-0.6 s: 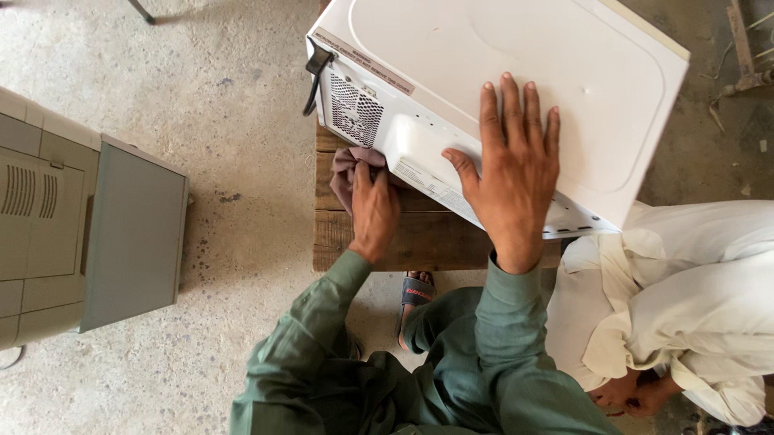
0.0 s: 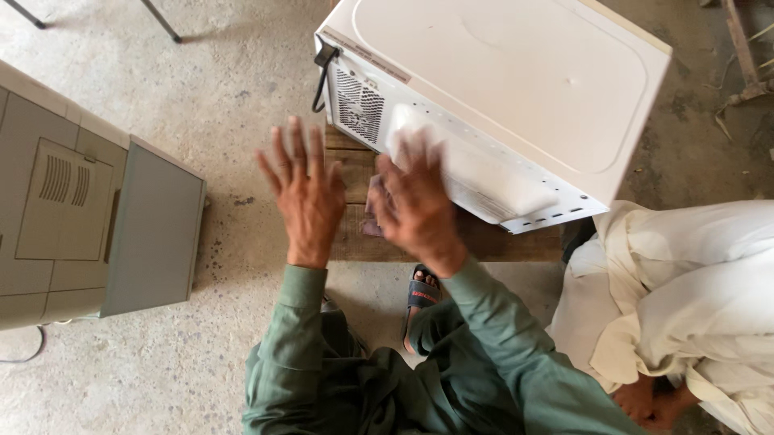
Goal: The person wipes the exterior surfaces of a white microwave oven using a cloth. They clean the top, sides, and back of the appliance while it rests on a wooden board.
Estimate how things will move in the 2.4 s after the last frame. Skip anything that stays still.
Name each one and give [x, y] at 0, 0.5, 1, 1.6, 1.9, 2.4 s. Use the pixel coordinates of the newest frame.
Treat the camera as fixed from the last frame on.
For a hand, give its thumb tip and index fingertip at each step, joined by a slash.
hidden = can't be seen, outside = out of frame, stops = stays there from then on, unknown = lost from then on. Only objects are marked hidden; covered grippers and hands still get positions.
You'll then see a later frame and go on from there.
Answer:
right hand: [373, 186]/[389, 146] [341, 203]/[359, 156] [340, 202]/[362, 150] [338, 206]/[358, 155] stops

